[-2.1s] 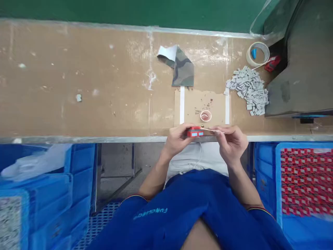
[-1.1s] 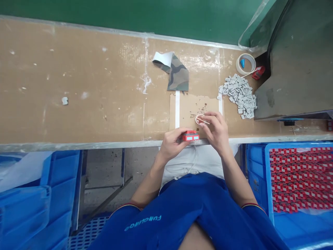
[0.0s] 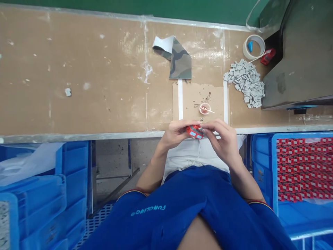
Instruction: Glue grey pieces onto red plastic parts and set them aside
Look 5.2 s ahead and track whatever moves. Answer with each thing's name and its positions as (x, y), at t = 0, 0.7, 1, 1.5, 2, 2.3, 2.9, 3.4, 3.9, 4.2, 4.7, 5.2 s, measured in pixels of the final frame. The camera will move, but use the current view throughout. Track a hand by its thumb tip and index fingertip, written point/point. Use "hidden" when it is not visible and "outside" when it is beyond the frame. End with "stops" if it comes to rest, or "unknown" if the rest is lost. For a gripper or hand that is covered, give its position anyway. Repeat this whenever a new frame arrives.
small grey piece: (201, 128) (201, 128) (200, 128) (201, 130) (199, 133) (201, 130) (199, 132) stops
right hand: (203, 129)/(199, 129) (204, 126)/(201, 129) (204, 126)/(201, 128) (203, 128)/(202, 132) (203, 134)/(200, 137) (204, 132)/(200, 130) (201, 134)/(199, 136) (204, 131)/(200, 130) (201, 131)/(200, 134) (202, 133)/(198, 133) (200, 134)/(199, 137) (201, 133)/(200, 136)

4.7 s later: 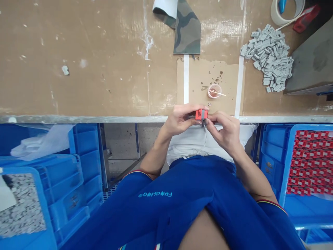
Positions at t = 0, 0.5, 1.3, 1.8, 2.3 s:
red plastic part: (201, 115) (203, 113) (207, 120) (225, 129) (295, 159)
left hand: (204, 125)/(209, 111) (205, 124)/(209, 108) (204, 128)/(204, 111) (218, 136)/(224, 114) (293, 174)/(314, 144)
right hand: (207, 121)/(206, 125) (209, 120)/(207, 124) (205, 128)/(211, 113) (224, 137)/(234, 121) (287, 169)/(298, 149)

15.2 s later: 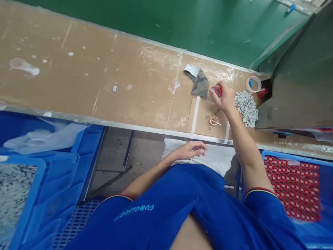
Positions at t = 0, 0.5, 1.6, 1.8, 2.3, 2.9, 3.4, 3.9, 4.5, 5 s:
thin glue applicator stick: (216, 123) hidden (218, 120) (221, 127) (215, 131) (217, 122) stops
red plastic part: (219, 90) (207, 129) (208, 133) (208, 133) (209, 133) (208, 133) (208, 134) (208, 135) (207, 136) (207, 140)
red plastic part: (215, 90) (215, 83) stops
small grey piece: hidden hidden hidden hidden hidden hidden hidden (232, 126) (212, 134) (211, 138)
left hand: (205, 152)/(208, 152) (202, 143)/(204, 122) (210, 137)/(209, 129) (211, 137)/(210, 131) (211, 136)/(210, 131) (209, 137)/(210, 128) (209, 137)/(211, 128) (209, 138)/(210, 130) (208, 139)/(211, 131) (208, 141)/(212, 136)
right hand: (208, 91)/(213, 90) (204, 139)/(206, 116) (225, 118)/(224, 121) (228, 125)/(228, 129) (216, 133)/(218, 133) (240, 121)/(237, 118) (238, 123)/(235, 124) (232, 128)/(231, 128) (212, 134)/(212, 137) (212, 139)/(211, 140)

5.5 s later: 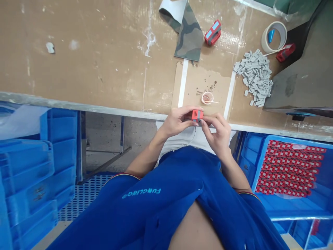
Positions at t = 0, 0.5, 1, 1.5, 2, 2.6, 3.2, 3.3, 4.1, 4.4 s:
red plastic part: (197, 116) (198, 119) (197, 118) (197, 118) (243, 132) hidden hidden hidden hidden hidden
red plastic part: (213, 33) (213, 33) (213, 33) (213, 33) (213, 33) (213, 33) (193, 55) (182, 83) (192, 114) (195, 115)
left hand: (200, 126)/(203, 110) (200, 127)/(204, 114) (199, 128)/(202, 117) (199, 130)/(203, 114) (190, 134)/(198, 112) (186, 75)/(188, 66) (209, 71)/(206, 54) (200, 91)/(189, 86) (195, 123)/(196, 111) (197, 122)/(200, 111)
right hand: (201, 121)/(198, 121) (202, 123)/(200, 126) (201, 125)/(200, 129) (200, 125)/(201, 130) (248, 138)/(247, 143) outside (306, 121)/(298, 113) (242, 120)/(243, 106) (211, 100)/(209, 100) (217, 96)/(216, 99)

